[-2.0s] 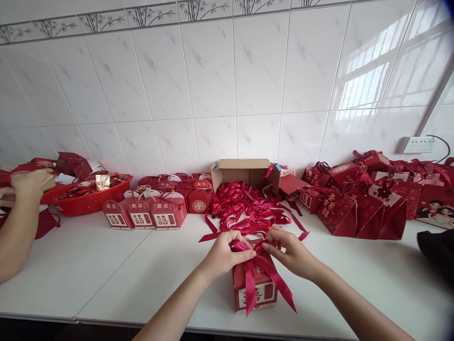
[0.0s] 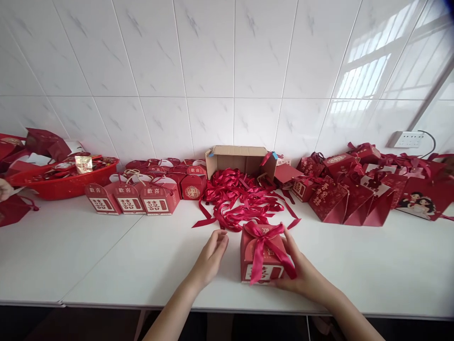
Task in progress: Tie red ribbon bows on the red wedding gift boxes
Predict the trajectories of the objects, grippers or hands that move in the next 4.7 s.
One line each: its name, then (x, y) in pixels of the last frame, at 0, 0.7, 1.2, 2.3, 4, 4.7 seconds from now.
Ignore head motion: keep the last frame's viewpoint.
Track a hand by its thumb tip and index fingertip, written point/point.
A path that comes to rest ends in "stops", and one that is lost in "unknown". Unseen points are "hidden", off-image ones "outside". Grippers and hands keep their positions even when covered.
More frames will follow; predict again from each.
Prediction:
red gift box with double-happiness label: (262, 257) (274, 256) (274, 255) (380, 224) stops
red gift box with double-happiness label: (160, 197) (160, 197) (160, 197) (160, 197) (177, 207) (226, 232)
left hand: (226, 237)/(229, 236) (257, 224)/(264, 215) (256, 224)/(262, 221) (250, 236)/(249, 219) (177, 210)/(178, 199) (221, 234)/(223, 220)
right hand: (272, 281)/(286, 222) (288, 225)/(282, 225) (273, 235)/(276, 239) (301, 272)/(284, 219) (344, 263)/(342, 255) (258, 204)/(239, 197)

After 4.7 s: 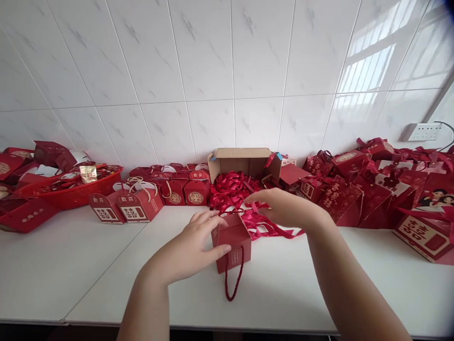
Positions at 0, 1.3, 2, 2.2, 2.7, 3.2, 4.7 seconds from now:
red gift box with double-happiness label: (232, 243) (229, 240) (219, 246) (218, 248) (218, 248) (214, 245) (233, 243)
red satin ribbon: hidden (257, 221) (247, 224) (245, 226) (242, 227) (232, 223) (245, 237)
left hand: (226, 245)/(228, 229) (238, 229)/(236, 229) (217, 233)/(226, 226) (220, 232)/(227, 227) (221, 230)/(228, 230) (209, 217)/(210, 208) (217, 219)/(221, 220)
right hand: (265, 210)/(244, 203) (266, 171)/(262, 178) (248, 227)/(263, 239) (246, 230)/(263, 237) (235, 230)/(253, 236) (220, 213)/(220, 217) (224, 223)/(234, 226)

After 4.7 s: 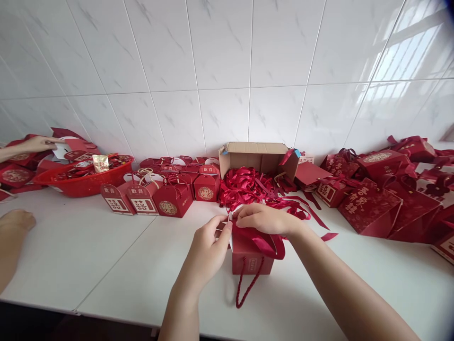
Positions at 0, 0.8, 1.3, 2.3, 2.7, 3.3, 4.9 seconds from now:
red satin ribbon: (264, 242) (234, 223) (250, 223) (252, 222) (252, 223) (251, 222) (247, 221)
left hand: (233, 221)/(236, 220) (192, 225)/(193, 225) (228, 223)/(228, 219) (229, 226)/(219, 237) unknown
right hand: (240, 225)/(251, 229) (244, 208)/(250, 218) (267, 189)/(267, 197) (281, 220)/(290, 231) (286, 215)/(294, 233) (279, 214)/(296, 234) (269, 251)/(263, 238)

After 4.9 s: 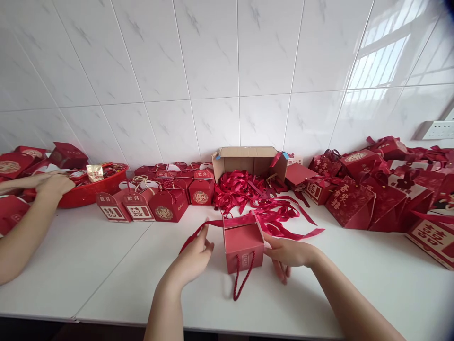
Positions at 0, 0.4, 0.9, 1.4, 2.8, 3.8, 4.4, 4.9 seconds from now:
red gift box with double-happiness label: (243, 246) (243, 246) (243, 246) (243, 246) (243, 246) (243, 246) (243, 246) (255, 256)
red satin ribbon: (240, 222) (239, 222) (240, 220) (241, 222) (245, 224) (250, 187) (252, 198) (252, 231)
right hand: (259, 247)/(255, 237) (275, 209)/(271, 200) (290, 198)/(289, 206) (302, 180)/(299, 185) (274, 149)/(267, 155) (258, 178)/(245, 180) (279, 187)/(268, 185) (324, 246)/(330, 257)

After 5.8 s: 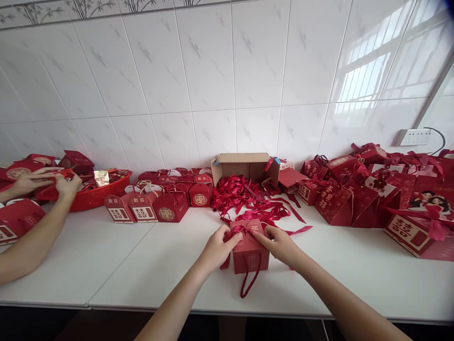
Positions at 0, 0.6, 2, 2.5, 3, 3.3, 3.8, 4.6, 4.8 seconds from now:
left hand: (241, 233)/(231, 238) (235, 239)/(223, 247) (230, 252)/(228, 252) (238, 224)/(229, 237) (237, 237)/(237, 245) (244, 235)/(250, 237) (249, 232)/(250, 236) (226, 229)/(225, 231) (225, 234)/(226, 226)
right hand: (254, 231)/(269, 241) (258, 232)/(276, 245) (275, 237)/(285, 244) (266, 232)/(276, 238) (270, 221)/(276, 232) (250, 233)/(255, 239) (257, 239)/(258, 240) (268, 240)/(282, 241) (271, 243)/(275, 238)

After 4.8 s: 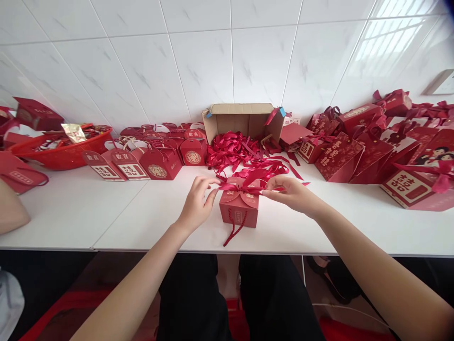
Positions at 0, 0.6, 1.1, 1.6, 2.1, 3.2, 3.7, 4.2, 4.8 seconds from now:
red gift box with double-happiness label: (239, 205) (310, 195) (375, 187) stops
red satin ribbon: (240, 188) (314, 180) (392, 171) stops
bunch of loose red ribbons: (258, 170) (258, 170) (258, 170) (258, 170) (227, 169) (228, 156) (232, 149) (235, 149) (229, 168)
left hand: (215, 190)/(217, 182) (221, 209)/(218, 192) (221, 204)/(220, 194) (224, 200)/(232, 191) (222, 185)/(228, 177) (208, 170)/(206, 170) (230, 191)/(237, 187) (222, 170)/(235, 177) (231, 187)/(238, 182)
right hand: (264, 197)/(268, 193) (298, 211)/(339, 192) (317, 221)/(333, 210) (298, 191)/(304, 182) (235, 187)/(227, 185) (256, 162)/(257, 170) (259, 160)/(254, 164) (255, 160)/(252, 167) (257, 164)/(258, 165)

